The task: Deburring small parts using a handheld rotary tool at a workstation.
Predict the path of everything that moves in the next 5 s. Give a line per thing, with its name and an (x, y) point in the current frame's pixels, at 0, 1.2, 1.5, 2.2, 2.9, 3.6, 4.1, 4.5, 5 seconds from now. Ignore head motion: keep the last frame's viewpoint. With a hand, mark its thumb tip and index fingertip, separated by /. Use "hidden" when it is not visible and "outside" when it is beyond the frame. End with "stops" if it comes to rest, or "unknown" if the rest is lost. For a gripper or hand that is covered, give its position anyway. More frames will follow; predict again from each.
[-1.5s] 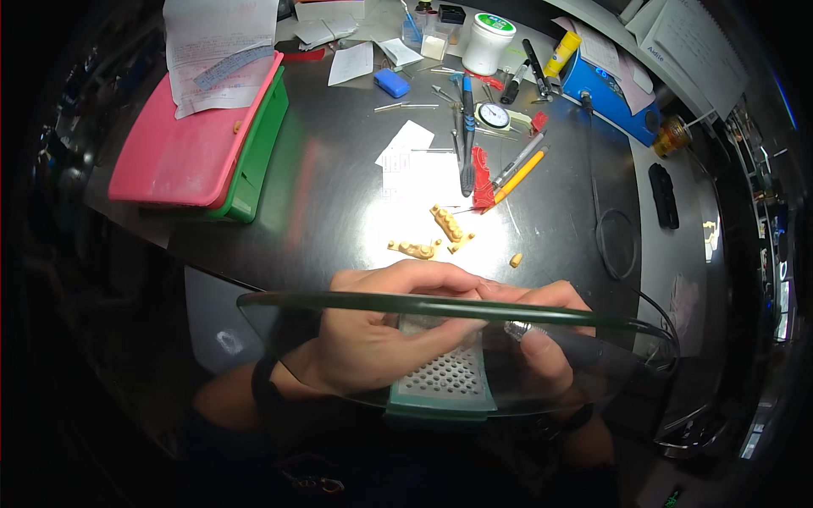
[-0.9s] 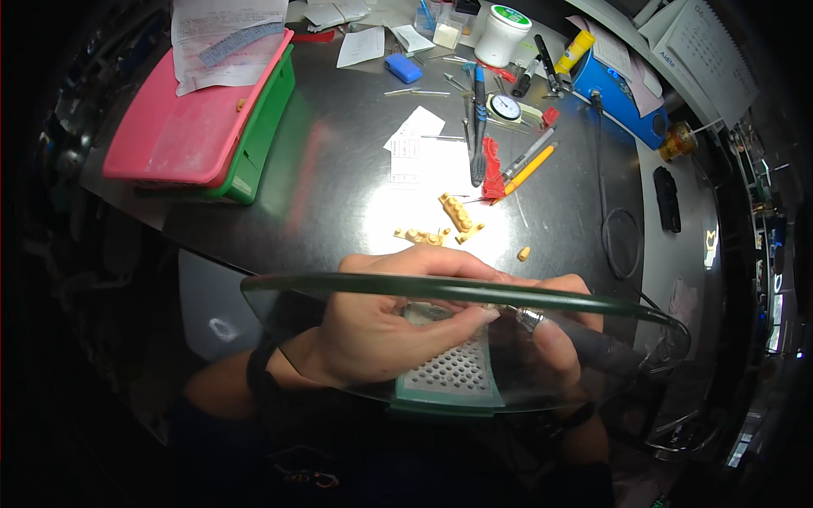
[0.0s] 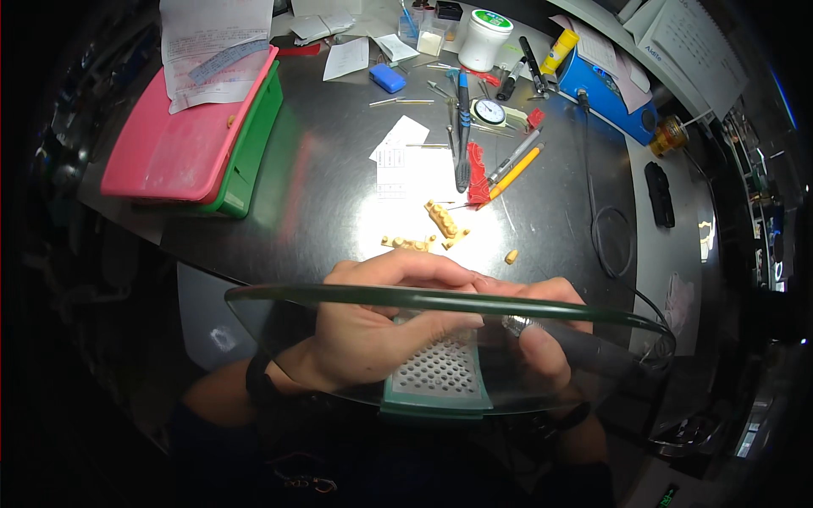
right hand: (521, 329)/(512, 302) (512, 331)/(506, 295) (515, 336)/(505, 299) (504, 329)/(505, 297) (503, 325)/(500, 295) stops

